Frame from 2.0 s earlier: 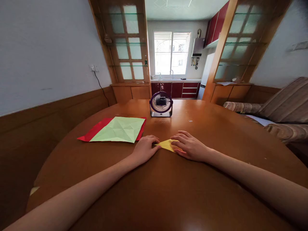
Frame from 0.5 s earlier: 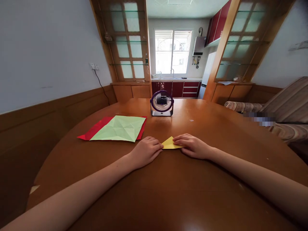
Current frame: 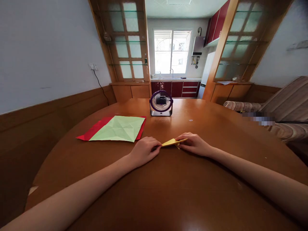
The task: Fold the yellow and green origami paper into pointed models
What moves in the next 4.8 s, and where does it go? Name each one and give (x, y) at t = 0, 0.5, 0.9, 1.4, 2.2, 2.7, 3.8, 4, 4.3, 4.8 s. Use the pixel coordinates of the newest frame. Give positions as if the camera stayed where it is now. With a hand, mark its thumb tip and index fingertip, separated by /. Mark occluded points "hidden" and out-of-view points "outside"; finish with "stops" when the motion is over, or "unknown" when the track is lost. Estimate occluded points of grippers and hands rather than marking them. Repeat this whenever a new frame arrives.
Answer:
left hand: (160, 147)/(162, 148) (159, 144)/(162, 145) (164, 151)/(165, 152) (164, 148)/(166, 146) (163, 148)/(164, 149) (163, 146)/(164, 146) (161, 139)/(159, 131) (161, 138)/(159, 134) (160, 137)/(158, 137) (163, 139)/(162, 139)
right hand: (180, 146)/(176, 141) (180, 140)/(179, 141) (185, 143)/(179, 146) (178, 144)/(176, 146) (176, 143)/(169, 139) (175, 147)/(171, 141) (172, 138)/(171, 142) stops

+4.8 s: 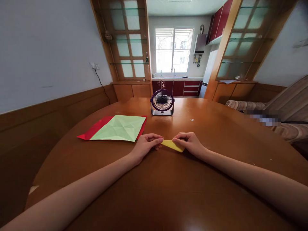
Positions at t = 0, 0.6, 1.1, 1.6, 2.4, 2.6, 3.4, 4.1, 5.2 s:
yellow origami paper: (173, 145) (170, 148) (168, 147) (166, 146) (166, 146) (166, 146) (166, 146) (167, 147) (170, 147)
left hand: (164, 139)/(163, 139) (162, 143)/(161, 145) (160, 146)/(162, 146) (155, 149)/(162, 147) (156, 153)/(162, 147) (156, 151)/(163, 146) (156, 154)/(163, 147) (157, 155)/(163, 147) (169, 161)/(169, 149)
right hand: (174, 140)/(173, 144) (170, 145)/(171, 146) (171, 145)/(168, 145) (174, 149)/(165, 149) (174, 152)/(164, 149) (178, 151)/(165, 151) (183, 152)/(167, 154) (185, 155)/(169, 154) (184, 155)/(175, 157)

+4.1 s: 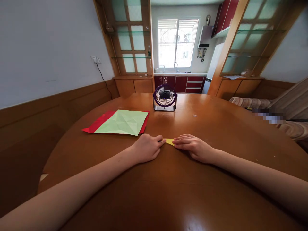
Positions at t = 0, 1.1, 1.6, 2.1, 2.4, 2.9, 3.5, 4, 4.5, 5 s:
yellow origami paper: (170, 141) (173, 141) (173, 142) (172, 142) (172, 142) (172, 141) (175, 142) (175, 136) (175, 141) (175, 145)
left hand: (159, 148)/(165, 141) (171, 155)/(172, 143) (168, 150)/(166, 143) (164, 146)/(161, 143) (163, 144)/(159, 146) (159, 140)/(156, 143) (163, 139)/(162, 140) (162, 138)/(166, 135) (170, 141)/(173, 139) (173, 141)/(174, 144)
right hand: (187, 149)/(172, 148) (187, 149)/(177, 151) (188, 149)/(177, 152) (188, 149)/(178, 152) (188, 149)/(178, 151) (188, 150)/(178, 152) (183, 144)/(176, 136) (181, 140)/(179, 126) (181, 141)/(178, 143) (176, 144)/(175, 147)

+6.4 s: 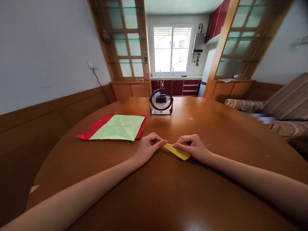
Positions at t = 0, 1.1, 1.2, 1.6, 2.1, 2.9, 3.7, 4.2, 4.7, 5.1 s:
yellow origami paper: (177, 151) (175, 146) (175, 146) (174, 145) (173, 143) (171, 141) (169, 143) (169, 148) (170, 144) (173, 141)
left hand: (167, 141)/(163, 145) (162, 137)/(157, 143) (162, 136)/(158, 143) (160, 132)/(160, 139) (164, 137)/(157, 147) (169, 145)/(166, 146) (164, 138)/(166, 133) (164, 140)/(161, 126) (162, 139)/(161, 132) (166, 145)/(165, 138)
right hand: (174, 146)/(175, 150) (176, 141)/(178, 146) (177, 141)/(179, 145) (176, 141)/(178, 144) (173, 145)/(173, 142) (172, 149)/(172, 146) (177, 137)/(172, 138) (175, 141)/(174, 137) (173, 150)/(172, 134) (178, 141)/(173, 142)

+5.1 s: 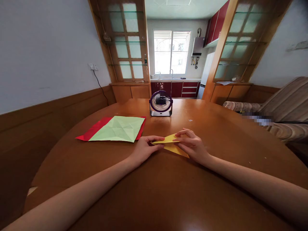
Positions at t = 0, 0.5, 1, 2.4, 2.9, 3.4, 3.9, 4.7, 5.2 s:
yellow origami paper: (172, 143) (173, 144) (172, 148) (172, 148) (197, 125) (204, 128) (206, 127) (210, 128) (210, 128)
left hand: (166, 146)/(165, 140) (164, 144)/(166, 142) (162, 145)/(162, 144) (157, 145)/(159, 146) (156, 144)/(158, 146) (156, 144)/(158, 146) (156, 144)/(158, 146) (139, 126)/(142, 126) (141, 138)/(139, 127)
right hand: (177, 143)/(173, 144) (178, 143)/(175, 144) (174, 145)/(172, 143) (175, 146)/(176, 148) (202, 124)/(204, 128) (208, 126)/(210, 129) (210, 127)/(211, 130) (189, 121)/(194, 128) (167, 139)/(167, 140)

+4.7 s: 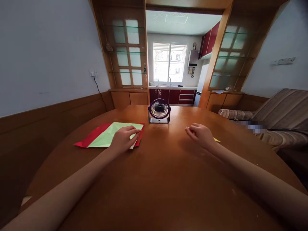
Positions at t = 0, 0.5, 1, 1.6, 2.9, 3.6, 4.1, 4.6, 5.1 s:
light green origami paper: (115, 133) (118, 135) (123, 135) (131, 134) (139, 143) (149, 150) (150, 146) (165, 144) (169, 145)
red origami paper: (93, 135) (93, 135) (100, 135) (113, 130) (120, 132) (116, 137) stops
left hand: (139, 133)/(142, 133) (140, 145)/(138, 134) (143, 147)/(143, 138) (134, 151)/(143, 144) (123, 137)/(120, 140) (132, 149)/(144, 144) (140, 148)/(144, 142) (145, 157)/(150, 146) (148, 149)/(152, 150)
right hand: (186, 129)/(190, 136) (165, 146)/(165, 147) (167, 146)/(166, 148) (167, 146)/(166, 148) (166, 155)/(154, 155) (181, 154)/(175, 156) (179, 151)/(173, 151) (194, 146)/(190, 147) (191, 157)/(183, 153)

